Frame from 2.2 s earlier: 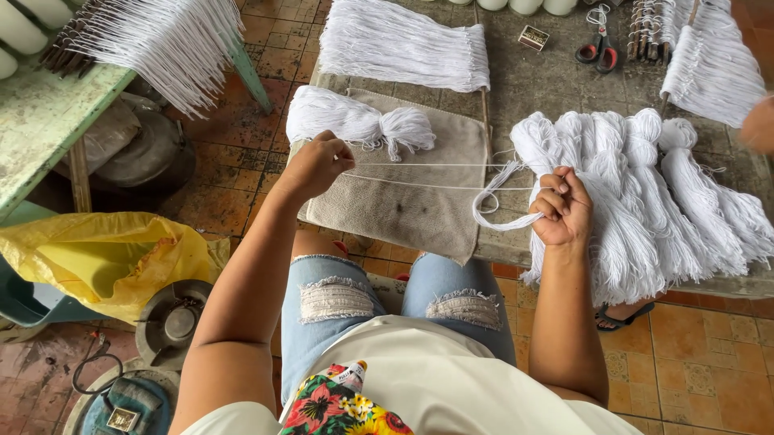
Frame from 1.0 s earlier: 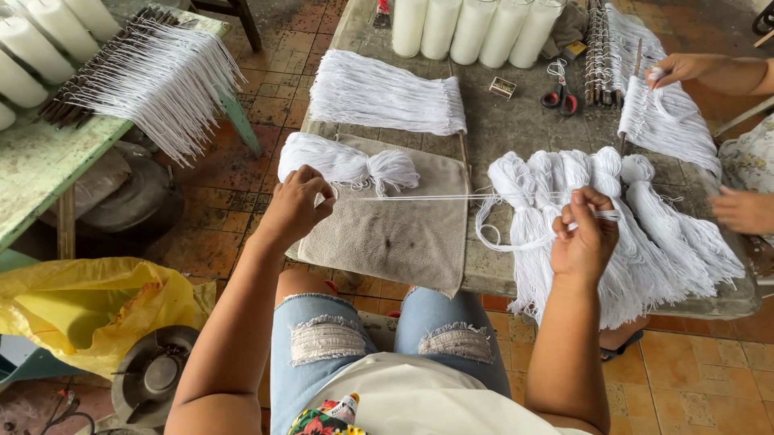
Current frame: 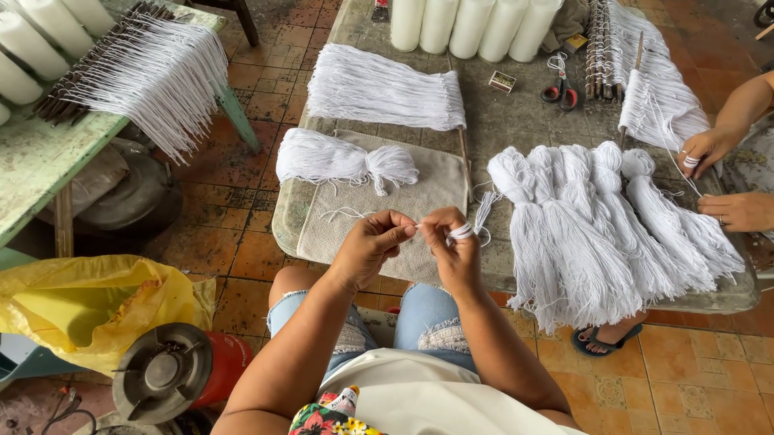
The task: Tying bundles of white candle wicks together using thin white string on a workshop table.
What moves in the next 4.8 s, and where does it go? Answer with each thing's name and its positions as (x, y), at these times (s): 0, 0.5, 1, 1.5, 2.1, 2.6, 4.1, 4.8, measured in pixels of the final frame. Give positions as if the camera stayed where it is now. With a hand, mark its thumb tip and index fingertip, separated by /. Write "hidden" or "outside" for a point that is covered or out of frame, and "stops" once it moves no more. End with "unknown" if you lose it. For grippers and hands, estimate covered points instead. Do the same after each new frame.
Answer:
small bunch of white wick strings: (469, 230) (469, 235) (467, 234) (466, 234) (437, 257) (507, 227) (500, 222) (492, 228)
left hand: (416, 229)/(414, 228) (408, 225)/(407, 225) (416, 240)/(413, 239) (419, 228)/(415, 229) (416, 229)/(416, 226) (405, 246)/(401, 250) (376, 166)/(385, 161) (448, 212)/(448, 211)
right hand: (423, 225)/(421, 225) (412, 232)/(414, 232) (422, 231)/(420, 233) (419, 234)/(420, 227) (387, 290)/(388, 281) (661, 172)/(635, 151) (546, 154)/(545, 170) (485, 199)/(481, 201)

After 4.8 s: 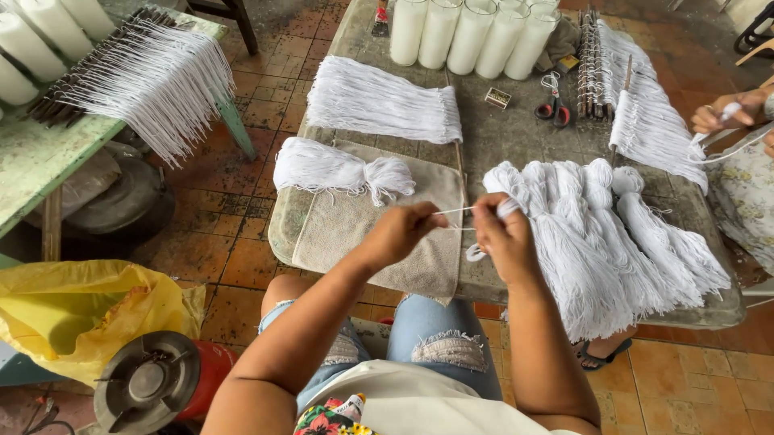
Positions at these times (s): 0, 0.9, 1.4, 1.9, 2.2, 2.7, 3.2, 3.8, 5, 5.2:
small bunch of white wick strings: (486, 236) (493, 272) (490, 275) (517, 270) (493, 243) (469, 244) (459, 260) (462, 248) (453, 264) (507, 253)
left hand: (444, 219)/(444, 219) (351, 215)/(349, 212) (342, 233)/(341, 235) (335, 225)/(331, 220) (354, 214)/(354, 213) (422, 244)/(421, 243) (422, 257)/(428, 253) (422, 245)/(420, 245) (427, 253)/(426, 253) (417, 254)/(416, 253)
right hand: (480, 207)/(476, 209) (534, 225)/(532, 222) (532, 227)/(528, 223) (576, 228)/(567, 227) (491, 225)/(497, 225) (427, 238)/(426, 239) (416, 248)/(404, 247) (429, 239)/(428, 241) (411, 305)/(407, 280) (565, 212)/(560, 190)

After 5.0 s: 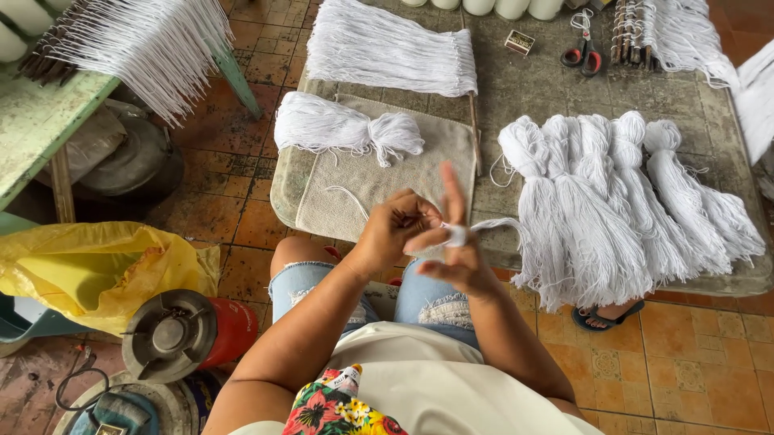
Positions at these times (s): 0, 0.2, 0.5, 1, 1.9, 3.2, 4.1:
small bunch of white wick strings: (466, 231) (526, 218) (693, 191) (461, 188) (457, 173) (524, 235) (521, 235)
left hand: (438, 218)/(437, 218) (427, 218)/(426, 218) (375, 139)/(380, 133) (370, 124)/(373, 110) (375, 123)/(380, 112) (329, 168)/(326, 167) (354, 194)/(350, 192)
right hand: (419, 275)/(415, 249) (595, 173)/(591, 148) (674, 160)/(658, 168) (393, 146)/(391, 142) (452, 123)/(450, 124) (576, 178)/(574, 180) (562, 182)/(557, 177)

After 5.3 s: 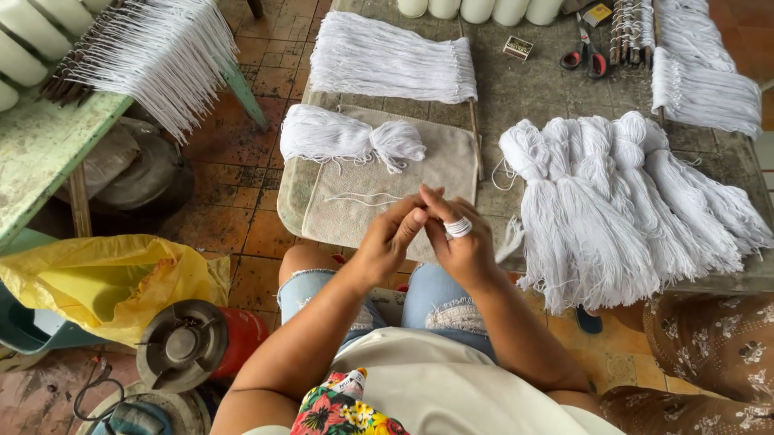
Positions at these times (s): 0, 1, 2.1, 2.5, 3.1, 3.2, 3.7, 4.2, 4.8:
small bunch of white wick strings: (472, 231) (462, 227) (450, 229) (461, 225) (605, 193) (540, 222) (426, 210) (427, 211) (461, 223)
left hand: (431, 206)/(447, 195) (415, 210)/(413, 210) (429, 215)/(428, 213) (448, 252)/(452, 247) (385, 166)/(382, 169) (393, 173)/(386, 169) (387, 171)/(385, 169) (382, 166)/(381, 164) (387, 163)/(381, 133)
right hand: (420, 213)/(420, 190) (422, 223)/(421, 222) (465, 207)/(459, 221) (418, 234)/(440, 172) (576, 146)/(596, 133) (462, 138)/(458, 130) (406, 174)/(399, 165) (393, 170)/(393, 164) (442, 188)/(442, 186)

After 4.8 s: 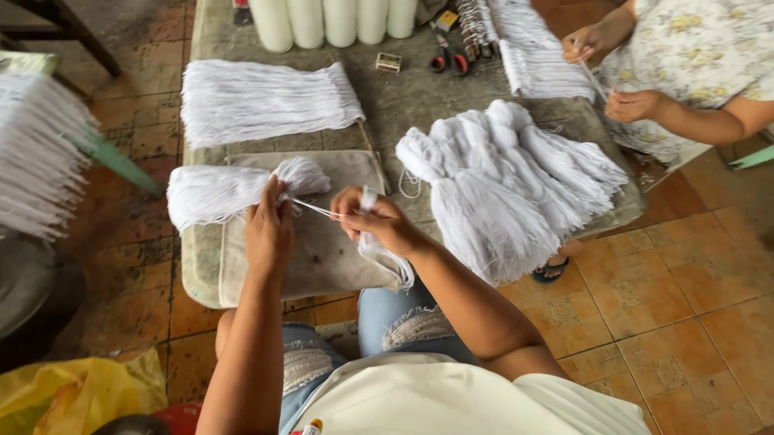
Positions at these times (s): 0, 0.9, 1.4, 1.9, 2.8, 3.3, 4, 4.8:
small bunch of white wick strings: (373, 245) (391, 265) (391, 265) (418, 258) (419, 256) (425, 249) (461, 222) (382, 246)
left hand: (288, 204)/(273, 177) (400, 249)/(402, 223) (355, 232)/(366, 248) (294, 228)/(302, 245) (258, 290)/(252, 285) (249, 231)/(247, 231) (240, 234)/(232, 232) (347, 247)/(344, 249)
right hand: (345, 218)/(344, 216) (385, 244)/(394, 241) (382, 239)/(385, 236) (445, 197)/(442, 198) (454, 198)/(448, 201) (448, 200)/(443, 199) (465, 187)/(470, 187) (362, 241)/(360, 240)

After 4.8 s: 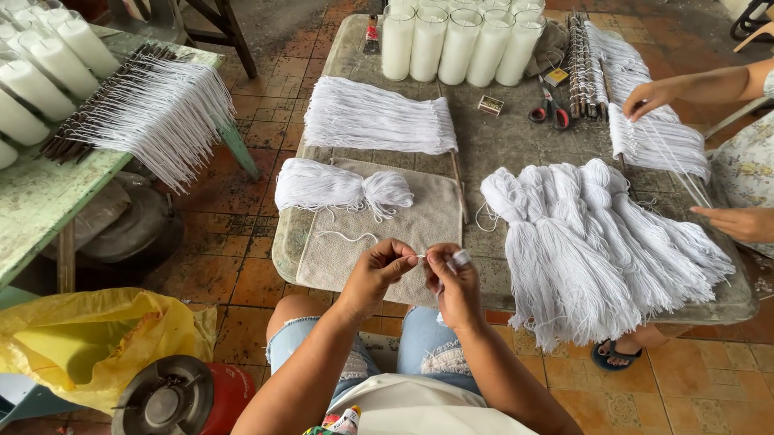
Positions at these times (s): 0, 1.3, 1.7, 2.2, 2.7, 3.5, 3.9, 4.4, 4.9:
small bunch of white wick strings: (450, 266) (436, 280) (437, 288) (635, 244) (451, 250) (441, 254) (549, 297) (484, 297) (512, 300)
left hand: (418, 258)/(414, 259) (431, 263)/(427, 259) (436, 286)/(441, 292) (373, 217)/(371, 221) (365, 210)/(363, 208) (366, 200)/(366, 181) (384, 205)/(380, 186) (421, 252)/(427, 246) (322, 225)/(321, 222)
right hand: (432, 256)/(430, 255) (460, 251)/(456, 264) (401, 298)/(403, 257) (670, 207)/(701, 189) (373, 210)/(364, 197) (433, 261)/(435, 260) (565, 261)/(562, 257) (501, 260)/(495, 261) (560, 251)/(559, 250)

